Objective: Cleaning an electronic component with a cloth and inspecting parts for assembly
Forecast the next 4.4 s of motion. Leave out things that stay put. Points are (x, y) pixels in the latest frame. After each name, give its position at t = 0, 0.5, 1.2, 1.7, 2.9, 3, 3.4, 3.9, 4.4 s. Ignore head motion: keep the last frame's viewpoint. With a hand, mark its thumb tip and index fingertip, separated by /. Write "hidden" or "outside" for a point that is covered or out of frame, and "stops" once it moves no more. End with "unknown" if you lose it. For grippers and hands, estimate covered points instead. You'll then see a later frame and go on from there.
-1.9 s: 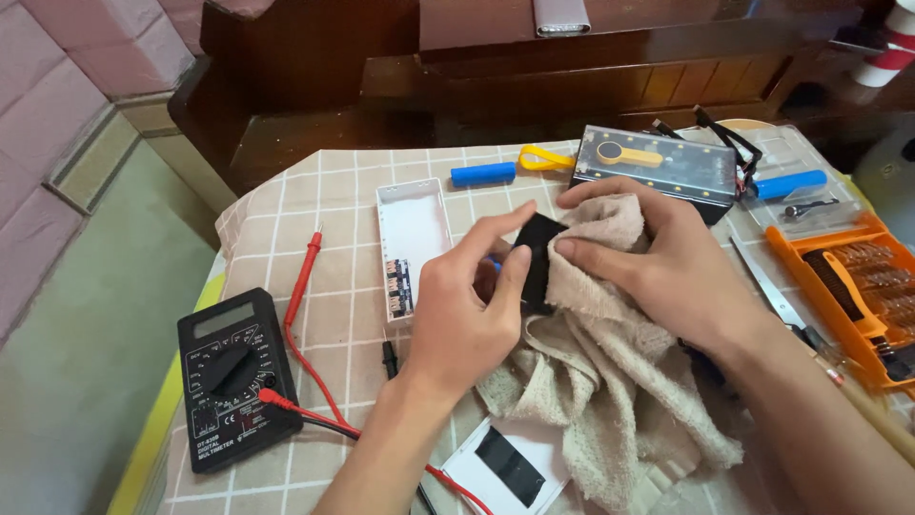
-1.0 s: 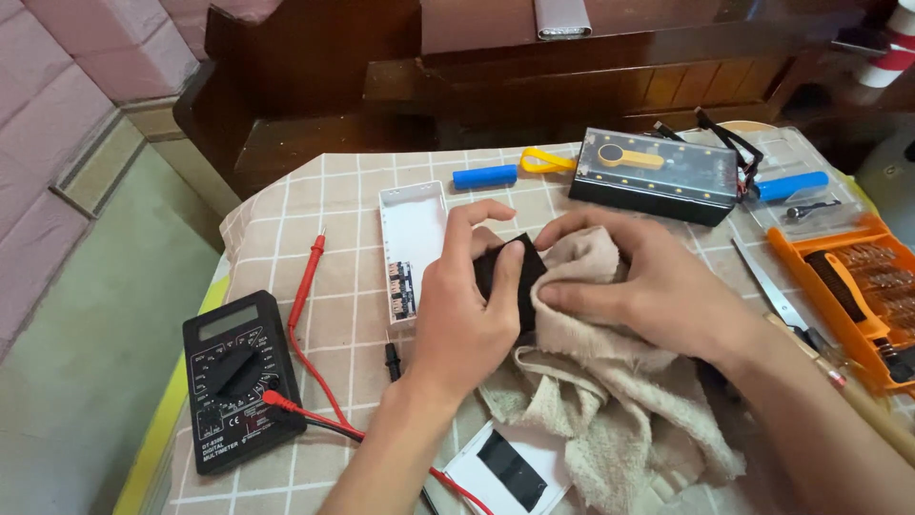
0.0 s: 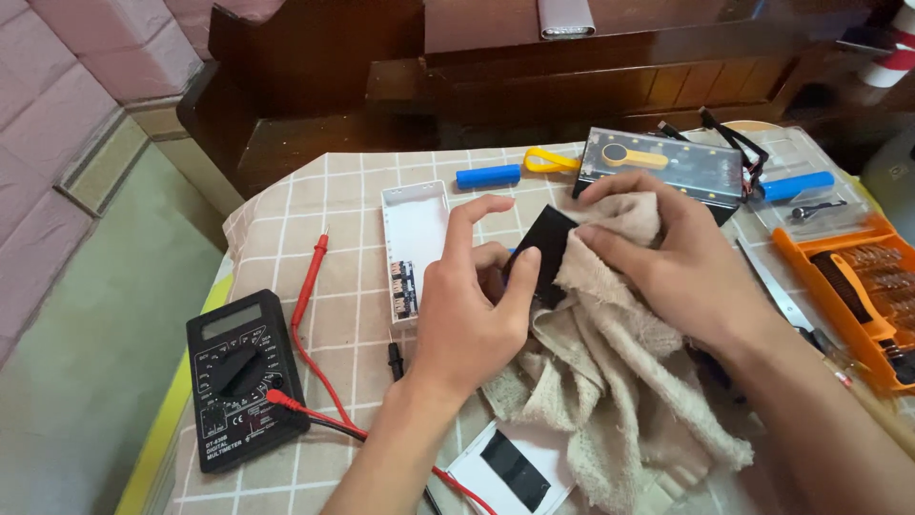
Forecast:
left hand: (530, 254)/(512, 213) (508, 245)/(524, 231) (506, 238)/(520, 217) (531, 250)/(531, 241) (523, 261)/(525, 261) (524, 258)/(525, 254) (506, 246)/(533, 242) (516, 247)/(526, 224) (531, 244)/(520, 220)
right hand: (575, 232)/(575, 213) (561, 254)/(561, 219) (561, 260)/(559, 223) (562, 254)/(569, 216) (573, 227)/(581, 213) (575, 226)/(583, 221) (566, 241)/(582, 223) (561, 246)/(571, 243) (561, 241)/(573, 239)

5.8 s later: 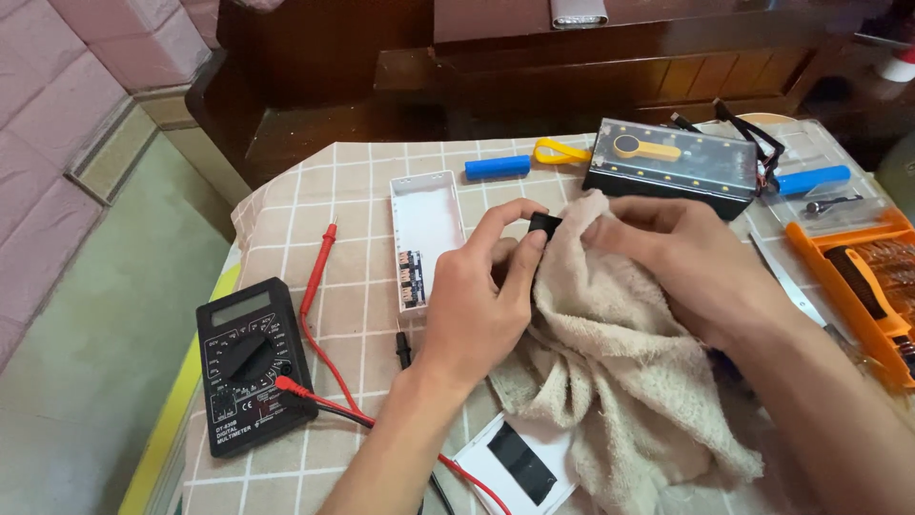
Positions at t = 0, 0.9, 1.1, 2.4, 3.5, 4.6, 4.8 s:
left hand: (538, 236)/(545, 219) (540, 235)/(532, 218) (542, 239)/(535, 220) (531, 231)/(519, 216) (542, 236)/(559, 214) (525, 223)/(518, 246) (534, 236)/(531, 227)
right hand: (583, 229)/(571, 225) (571, 238)/(549, 233) (577, 248)/(559, 212) (559, 282)/(534, 248) (572, 232)/(566, 245) (561, 258)/(550, 246) (569, 233)/(566, 254)

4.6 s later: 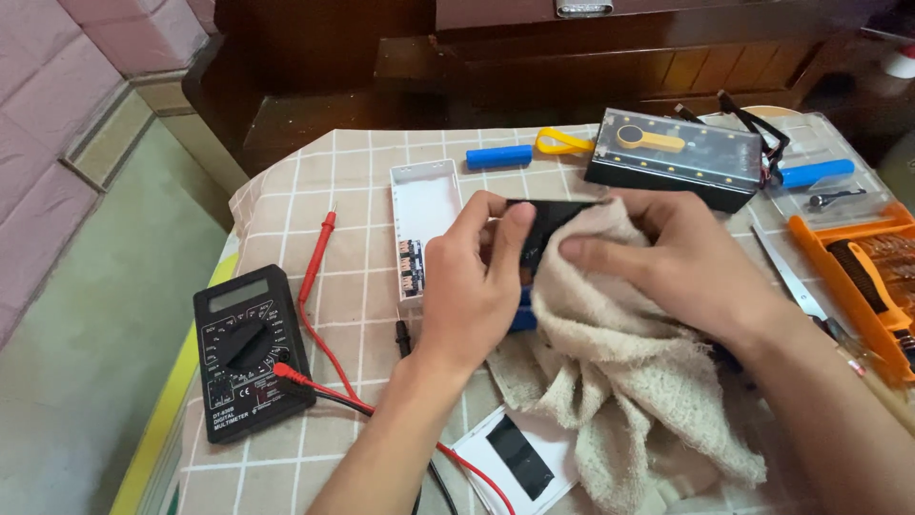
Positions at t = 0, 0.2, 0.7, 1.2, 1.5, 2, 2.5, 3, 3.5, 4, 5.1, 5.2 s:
small black rectangular panel: (549, 229) (550, 221) (553, 209) (559, 229) (569, 221) (571, 222) (559, 221) (582, 213) (568, 211) (544, 239) (542, 217) (536, 219)
beige terry cloth: (623, 353) (621, 349) (622, 347) (624, 353) (627, 355) (624, 356) (622, 344) (633, 333) (628, 334) (621, 347) stops
left hand: (529, 211)/(521, 234) (537, 224)/(534, 215) (545, 219)/(528, 201) (539, 228)/(562, 202) (549, 234)/(567, 209) (557, 237)/(566, 211) (555, 247)/(571, 209) (577, 253)/(551, 243) (548, 234)/(553, 236) (517, 213)/(543, 206) (537, 220)/(523, 208) (533, 219)/(522, 208)
right hand: (564, 247)/(553, 236) (573, 222)/(569, 244) (573, 228)/(570, 234) (563, 254)/(560, 210) (566, 244)/(556, 225) (563, 262)/(559, 253) (591, 206)/(580, 231) (617, 181)/(609, 173) (606, 186)/(598, 177) (569, 228)/(567, 227) (564, 236)/(566, 262) (574, 218)/(573, 244)

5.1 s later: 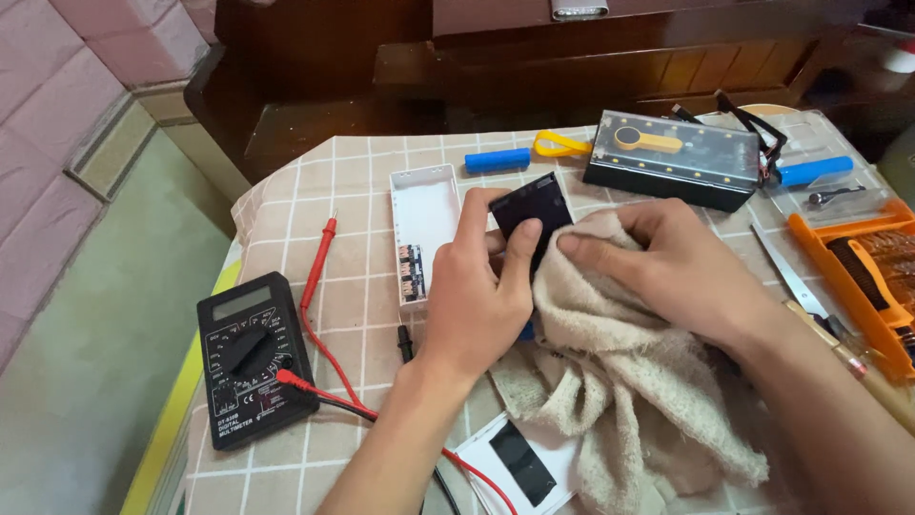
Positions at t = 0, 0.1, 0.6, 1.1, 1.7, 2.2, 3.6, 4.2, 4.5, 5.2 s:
small black rectangular panel: (538, 222) (532, 223) (540, 220) (539, 215) (544, 229) (550, 229) (543, 233) stops
left hand: (532, 225)/(519, 212) (529, 224)/(518, 213) (534, 225)/(517, 235) (541, 227)/(513, 245) (534, 230)/(521, 245) (541, 236)/(535, 249) (524, 229)/(525, 244) (520, 226)/(521, 242) (529, 232)/(529, 246) (518, 226)/(519, 232)
right hand: (560, 240)/(563, 265) (570, 222)/(570, 247) (553, 247)/(588, 271) (563, 221)/(579, 265) (559, 247)/(558, 255) (581, 209)/(567, 219) (564, 236)/(575, 273) (561, 250)/(557, 262) (577, 220)/(562, 230) (544, 287)/(538, 270)

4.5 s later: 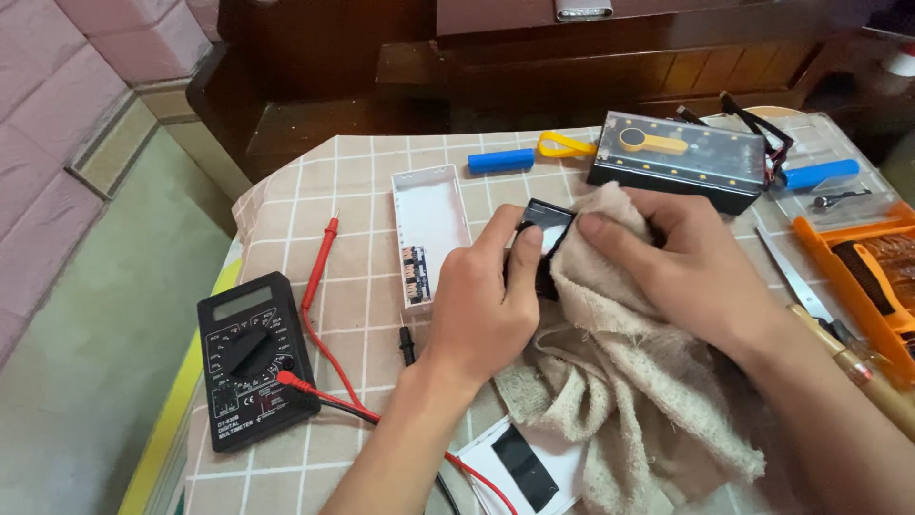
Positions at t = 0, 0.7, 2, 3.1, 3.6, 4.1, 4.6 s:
small black rectangular panel: (545, 243) (544, 237) (551, 248) (543, 239) (545, 235) (551, 238) (554, 223)
beige terry cloth: (623, 348) (625, 366) (627, 359) (622, 358) (627, 355) (629, 357) (628, 349)
left hand: (534, 234)/(535, 248) (523, 227)/(525, 234) (538, 236)/(534, 251) (529, 231)/(526, 254) (549, 235)/(539, 247) (545, 249)/(524, 280) (519, 224)/(512, 248)
right hand: (583, 222)/(568, 231) (549, 289)/(543, 271) (585, 234)/(585, 259) (575, 230)/(565, 256) (576, 243)/(567, 245) (576, 242)/(573, 242) (604, 197)/(596, 241)

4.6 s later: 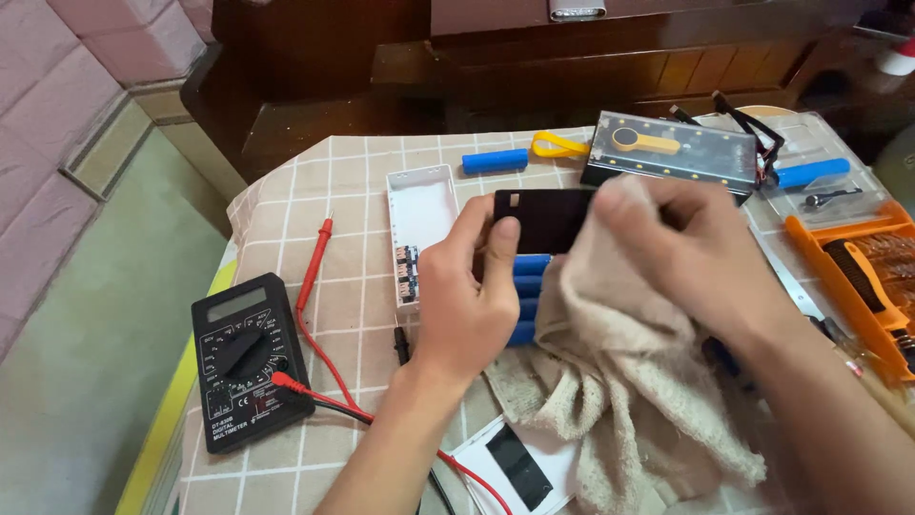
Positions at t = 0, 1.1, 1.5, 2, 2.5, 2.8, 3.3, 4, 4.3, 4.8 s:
small black rectangular panel: (546, 222) (549, 239) (574, 236) (571, 239) (574, 246) (595, 230) (574, 255) (572, 252) (561, 270) (548, 261)
beige terry cloth: (620, 346) (621, 359) (622, 369) (625, 366) (631, 358) (628, 368) (628, 369) stops
left hand: (511, 222)/(505, 246) (552, 254)/(554, 239) (553, 255)/(571, 239) (555, 253)/(575, 211) (553, 263)/(579, 204) (562, 279)/(587, 208) (552, 289)/(595, 212) (571, 260)/(570, 249) (556, 255)/(562, 243) (528, 236)/(531, 239)
right hand: (596, 196)/(589, 239) (565, 239)/(573, 276) (554, 261)/(546, 254) (563, 262)/(539, 235) (583, 230)/(560, 220) (570, 254)/(553, 234) (568, 279)/(543, 262) (560, 295)/(544, 281) (561, 317)/(543, 279) (556, 298)/(561, 279)

